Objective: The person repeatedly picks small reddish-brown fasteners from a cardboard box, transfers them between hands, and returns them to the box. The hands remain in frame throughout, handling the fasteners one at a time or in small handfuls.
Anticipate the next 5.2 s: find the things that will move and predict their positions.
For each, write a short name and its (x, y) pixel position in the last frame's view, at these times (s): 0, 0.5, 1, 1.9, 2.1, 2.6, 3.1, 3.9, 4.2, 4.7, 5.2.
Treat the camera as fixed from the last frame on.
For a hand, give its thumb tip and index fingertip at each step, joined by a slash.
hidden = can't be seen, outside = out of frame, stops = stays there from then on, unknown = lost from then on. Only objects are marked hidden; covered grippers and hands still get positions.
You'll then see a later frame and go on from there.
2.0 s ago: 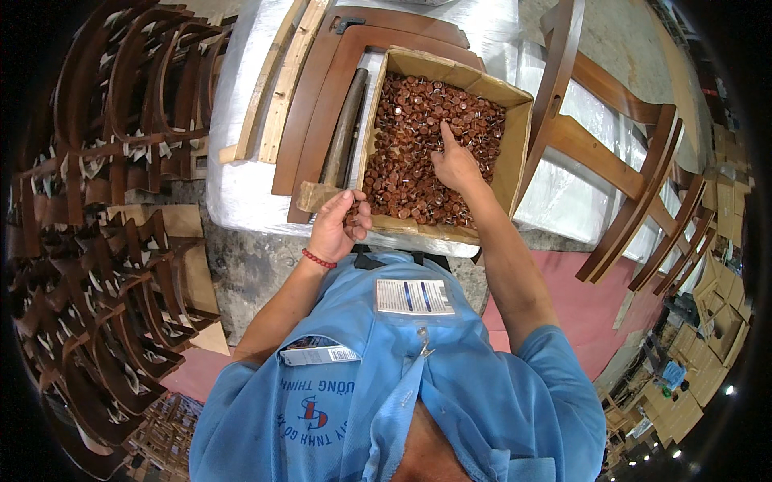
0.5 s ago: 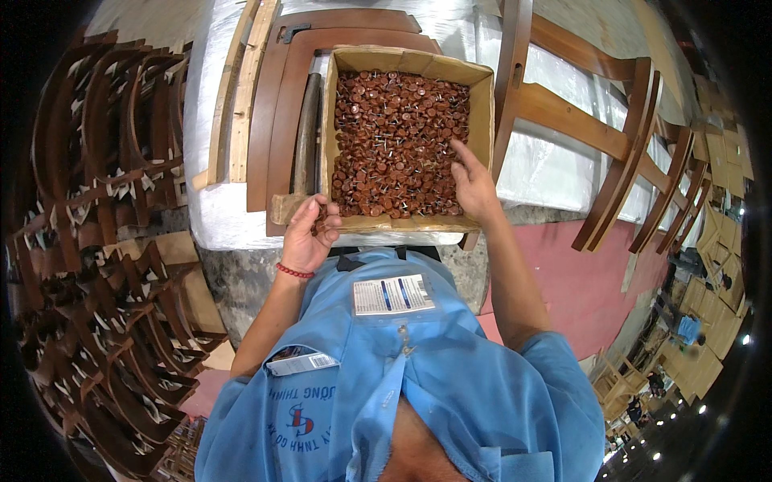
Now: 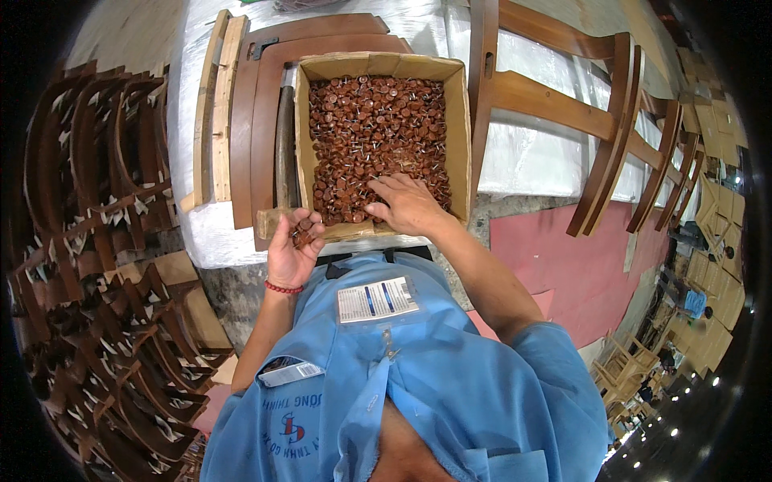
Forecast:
right hand: (370, 207)/(374, 184) (376, 135)/(380, 115) (418, 171)/(419, 157) (374, 210)/(375, 189) (352, 220)/(350, 198) (330, 191)/(335, 168) (404, 121)/(403, 108) (399, 182)/(387, 162) (405, 179)/(400, 152) (419, 176)/(431, 152) (393, 127)/(396, 115)

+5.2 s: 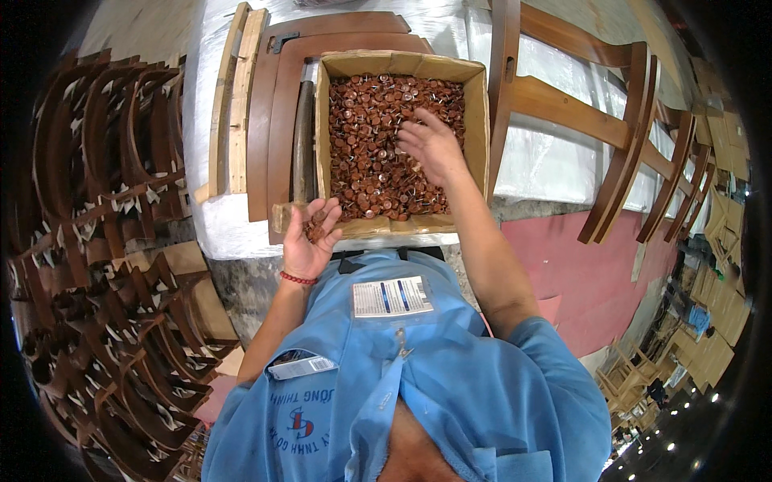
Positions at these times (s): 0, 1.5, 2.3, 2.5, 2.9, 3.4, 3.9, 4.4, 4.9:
handful of reddish-brown fasteners: (315, 227) (312, 227) (314, 226) (314, 227) (313, 227) (310, 226) (299, 220) (317, 226) (317, 225)
right hand: (413, 127)/(416, 114) (405, 194)/(406, 176) (414, 113)/(411, 96) (437, 117)/(439, 100) (430, 187)/(429, 170) (417, 180)/(415, 165) (375, 200)/(375, 182) (366, 212)/(370, 182) (350, 163)/(354, 132)

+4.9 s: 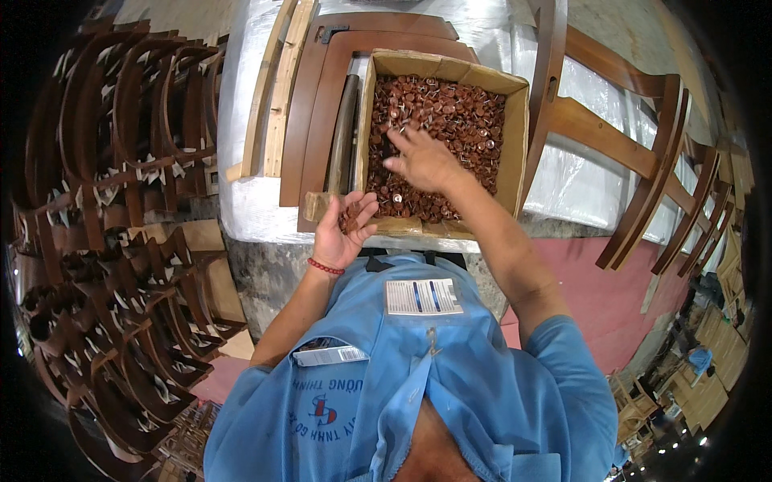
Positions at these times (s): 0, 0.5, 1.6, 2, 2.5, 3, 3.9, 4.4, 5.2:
right hand: (388, 161)/(394, 131) (465, 114)/(462, 101) (379, 203)/(380, 179) (382, 176)/(377, 149) (421, 113)/(413, 88) (484, 142)/(481, 127) (441, 226)/(438, 208) (456, 209)/(470, 192) (394, 220)/(401, 190)

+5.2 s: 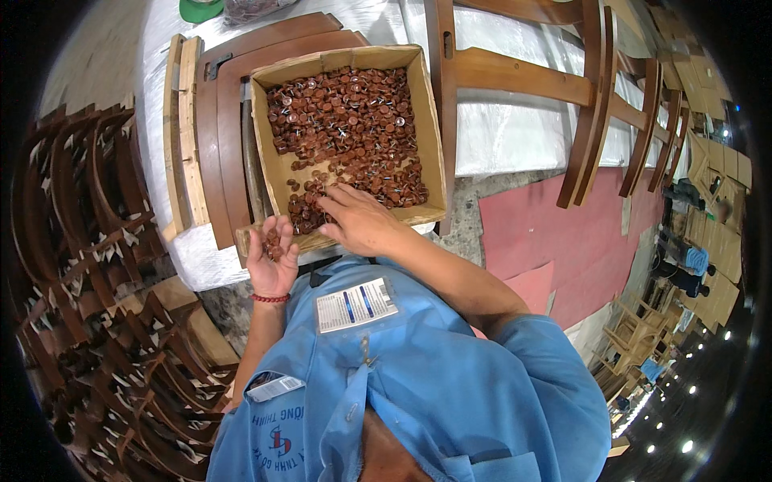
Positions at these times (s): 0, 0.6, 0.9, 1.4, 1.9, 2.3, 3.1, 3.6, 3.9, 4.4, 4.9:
right hand: (323, 231)/(323, 198) (368, 171)/(389, 146) (313, 192)/(313, 167) (392, 205)/(394, 182) (397, 198)/(406, 171) (375, 203)/(385, 177) (346, 234)/(352, 205) (374, 207)/(387, 177) (381, 214)/(397, 189) (344, 224)/(349, 197) (334, 161)/(339, 126)

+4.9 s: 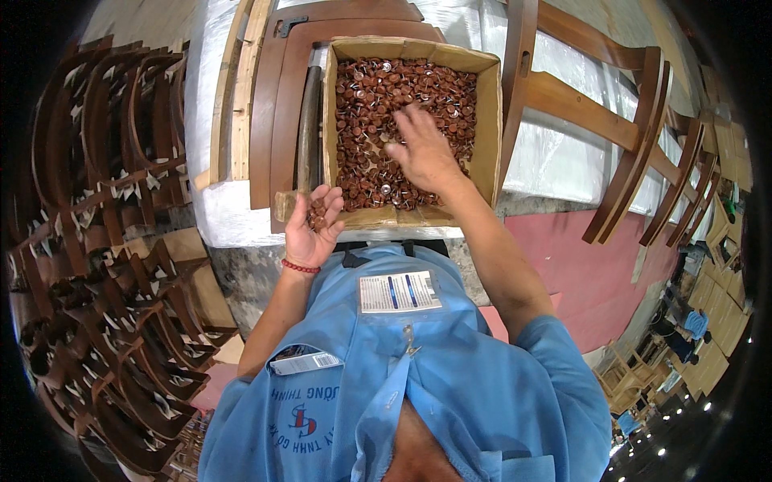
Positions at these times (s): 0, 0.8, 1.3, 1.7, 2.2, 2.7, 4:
right hand: (391, 146)/(402, 114) (425, 201)/(424, 177) (395, 213)/(396, 193) (411, 157)/(418, 132) (499, 150)/(487, 140) (494, 156)/(487, 145) (340, 200)/(333, 181)

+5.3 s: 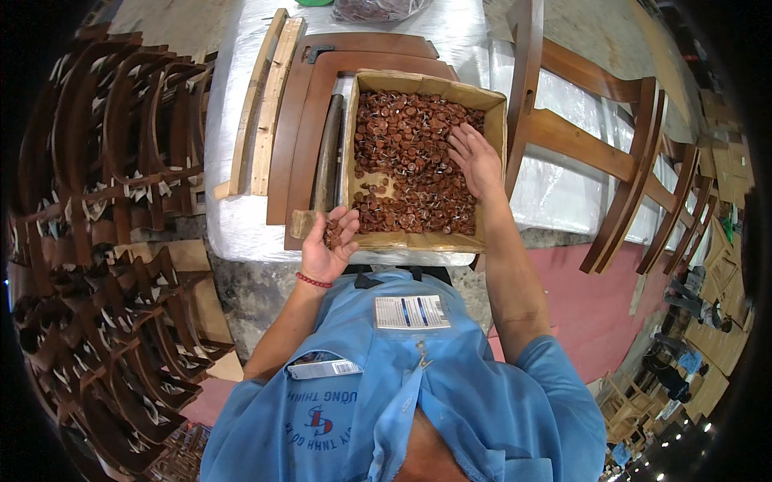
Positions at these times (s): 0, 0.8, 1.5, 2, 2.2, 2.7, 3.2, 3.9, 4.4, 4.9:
handful of reddish-brown fasteners: (333, 234) (334, 233) (335, 236) (350, 240) (355, 230) (371, 225) (329, 228) (335, 242) stops
single reddish-brown fastener: hidden hidden (380, 185) (401, 181) (427, 185) (377, 217) hidden hidden hidden hidden
left hand: (315, 214)/(341, 209) (316, 213)/(341, 207) (319, 220)/(336, 212) (339, 217)/(361, 213) (351, 207)/(374, 204) (353, 196)/(385, 198) (313, 208)/(332, 203) (322, 222)/(338, 220) stops
right hand: (469, 134)/(462, 126) (455, 184)/(448, 174) (386, 191)/(386, 184) (405, 183)/(401, 184) (435, 185)/(428, 186) (409, 214)/(399, 212) (420, 211)/(415, 202) (391, 217)/(389, 192) (396, 214)/(390, 200) (400, 215)/(383, 181)

